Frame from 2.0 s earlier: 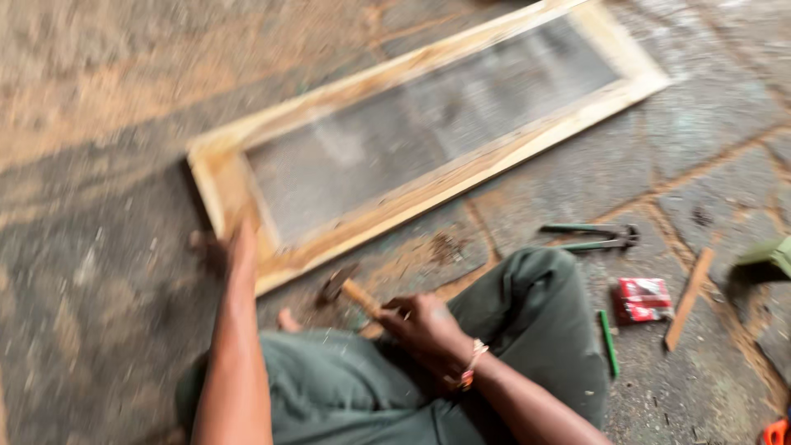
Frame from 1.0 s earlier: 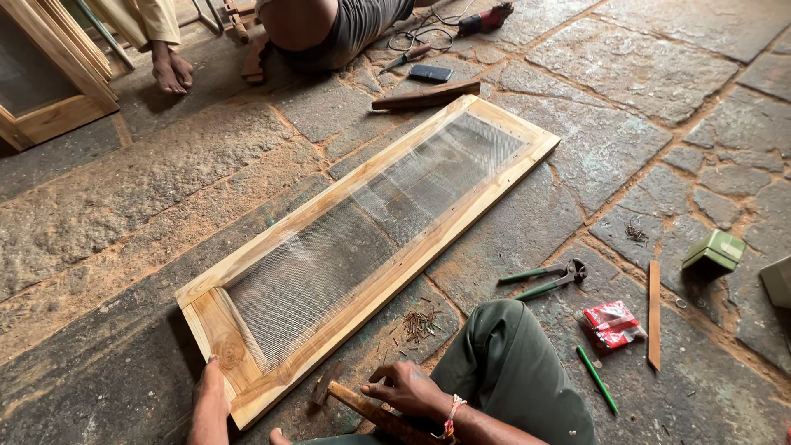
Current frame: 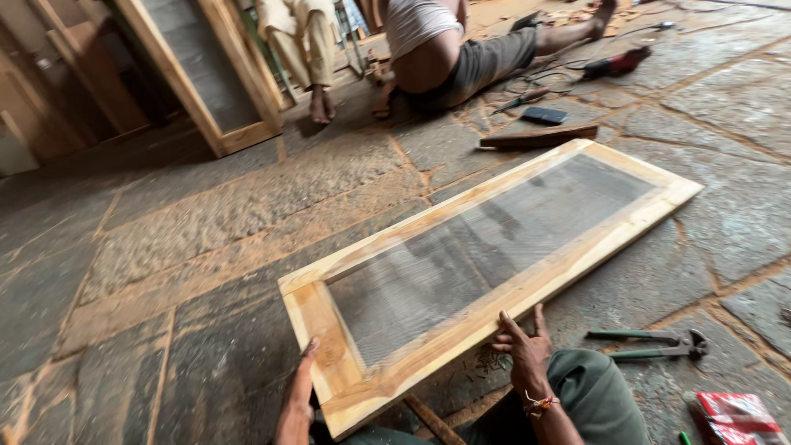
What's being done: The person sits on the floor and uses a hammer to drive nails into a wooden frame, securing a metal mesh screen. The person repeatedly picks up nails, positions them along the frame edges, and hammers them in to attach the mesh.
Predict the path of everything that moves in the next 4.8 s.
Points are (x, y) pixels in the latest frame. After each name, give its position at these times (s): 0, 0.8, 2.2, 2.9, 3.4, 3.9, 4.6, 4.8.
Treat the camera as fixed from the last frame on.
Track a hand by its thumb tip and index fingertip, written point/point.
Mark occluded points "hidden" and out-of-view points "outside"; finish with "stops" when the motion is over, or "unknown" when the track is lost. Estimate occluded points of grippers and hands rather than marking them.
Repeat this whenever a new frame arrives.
wooden frame with mesh screen: (492, 257) (340, 272) (343, 240) (318, 258) (323, 263) (349, 252) (353, 264) (358, 276)
left hand: (313, 346)/(318, 344) (305, 381)/(309, 378) (382, 340)/(402, 335) (319, 391)/(334, 383) (349, 371)/(369, 365) (389, 346)/(406, 345) (332, 348)/(300, 366) (327, 346)/(296, 367)
right hand: (508, 318)/(544, 306) (410, 288)/(428, 267) (445, 312)/(446, 290) (398, 305)/(401, 281) (429, 319)/(428, 319) (447, 311)/(446, 298) (446, 305)/(450, 294) (449, 312)/(456, 303)

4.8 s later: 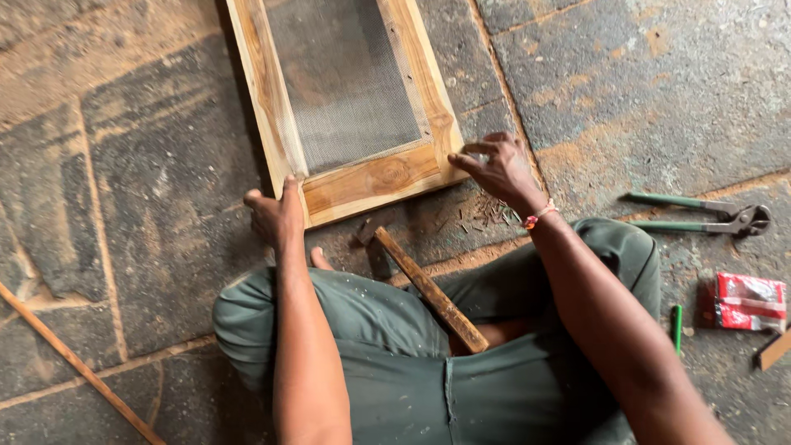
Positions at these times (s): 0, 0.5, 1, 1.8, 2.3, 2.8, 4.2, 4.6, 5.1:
wooden frame with mesh screen: (340, 80) (315, 118) (315, 147) stops
left hand: (293, 172)/(255, 188) (284, 177)/(251, 188) (274, 180)/(246, 192) (274, 179)/(249, 190) (277, 180)/(253, 192) (278, 183)/(257, 196) (281, 175)/(265, 184) (285, 173)/(268, 181) (319, 174)/(308, 167)
right hand: (457, 158)/(468, 147) (484, 159)/(483, 155) (470, 195)/(468, 201) (478, 188)/(474, 198) (482, 194)/(470, 199) (464, 210)/(464, 206) (460, 214)/(463, 209) (455, 209)/(457, 208) (445, 199)/(445, 202)

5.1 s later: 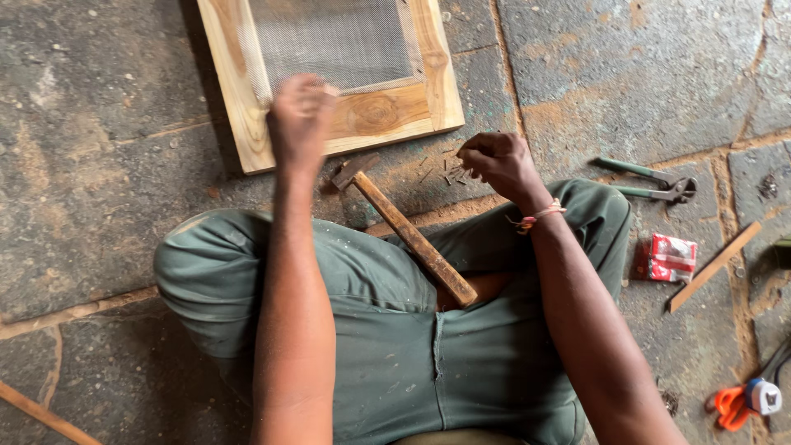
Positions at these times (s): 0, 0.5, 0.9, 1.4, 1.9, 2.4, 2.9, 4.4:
wooden frame with mesh screen: (331, 59) (331, 59) (330, 53) outside outside (321, 47) stops
hammer with wooden handle: (408, 231) (408, 231) (408, 231) (408, 231) (408, 231) (462, 229) (520, 127) (490, 68)
small nail: (459, 153) (434, 151) hidden hidden hidden hidden (400, 92) (385, 96)
left hand: (335, 88)/(313, 77) (429, 156)/(428, 143) (310, 116)/(311, 107) (266, 141)/(265, 140) (271, 124)/(267, 124) (342, 92)/(337, 86) (400, 92)/(397, 87) (384, 100)/(375, 82)
right hand: (465, 151)/(461, 155) (442, 153)/(433, 158) (451, 129)/(467, 112) (451, 149)/(464, 144) (448, 177)/(463, 178) (438, 228)/(426, 201) (506, 101)/(516, 82) (462, 80)/(454, 52)

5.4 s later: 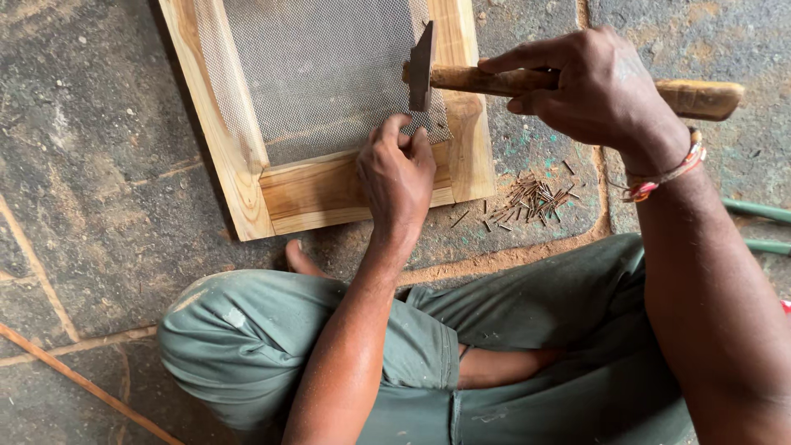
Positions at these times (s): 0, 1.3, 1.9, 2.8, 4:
hammer with wooden handle: (562, 87) (536, 164) (528, 172) (537, 167) (515, 160)
left hand: (419, 134)/(405, 125) (412, 131)/(409, 132) (359, 117)/(338, 97) (362, 116)/(342, 99) (362, 113)/(344, 96)
right hand: (508, 107)/(487, 61) (507, 155)/(481, 129) (502, 161)/(504, 168) (499, 164)/(486, 143) (510, 169)/(496, 153)

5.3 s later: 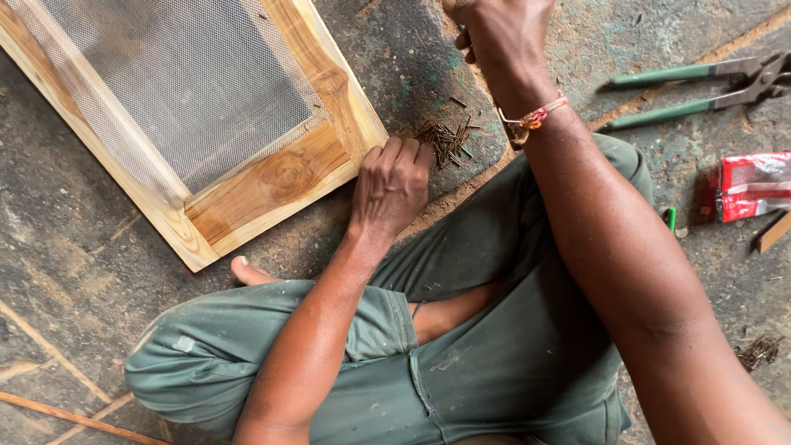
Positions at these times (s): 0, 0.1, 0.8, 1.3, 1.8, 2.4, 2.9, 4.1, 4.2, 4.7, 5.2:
hammer with wooden handle: (494, 68) (496, 70) (481, 53) (467, 53) (474, 60) (472, 56) (373, 35) (311, 66) (304, 70) (309, 75) (315, 70)
small nail: hidden hidden (302, 134) (259, 139) (256, 142) (263, 138) (254, 138) (262, 148) stops
left hand: (413, 157)/(420, 157) (412, 164)/(417, 164) (302, 149)/(305, 133) (257, 144)/(255, 138) (256, 146)/(252, 149) (263, 142)/(259, 150) (253, 138)/(249, 149) (263, 141)/(258, 159) (268, 145)/(252, 149) (262, 144)/(254, 157) (261, 147)/(247, 139)
right hand: outside/(458, 12) outside/(451, 12) (450, 20)/outside (439, 25)/outside (452, 27)/outside (442, 18)/outside (364, 57)/(356, 28) (291, 102)/(258, 74) (285, 102)/(254, 72) (283, 104)/(257, 82) (288, 95)/(261, 65)

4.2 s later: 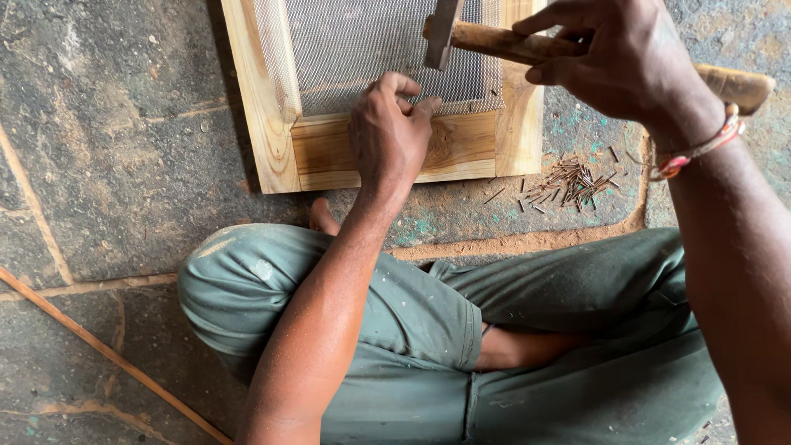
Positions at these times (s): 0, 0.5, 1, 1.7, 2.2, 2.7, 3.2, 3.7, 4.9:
hammer with wooden handle: (581, 58) (578, 65) (593, 64) (590, 115) (557, 127) (566, 138) (572, 133) (528, 152) (490, 113)
small nail: (429, 100) (426, 95) (428, 95) (433, 92) (431, 90) (436, 99) (441, 88) hidden hidden
left hand: (434, 100)/(413, 96) (429, 97)/(414, 105) (426, 99)/(416, 84) (428, 92)/(424, 85) (425, 93)/(419, 91) (431, 97)/(427, 90) (432, 95)/(431, 91) outside (303, 45)/(290, 62)
right hand: (526, 75)/(520, 29) (521, 77)/(514, 40) (537, 72)/(537, 26) (547, 110)/(555, 73) (533, 129)/(546, 87) (528, 124)/(529, 97) (536, 120)/(535, 98) (529, 185)/(536, 130) (491, 119)/(488, 75)

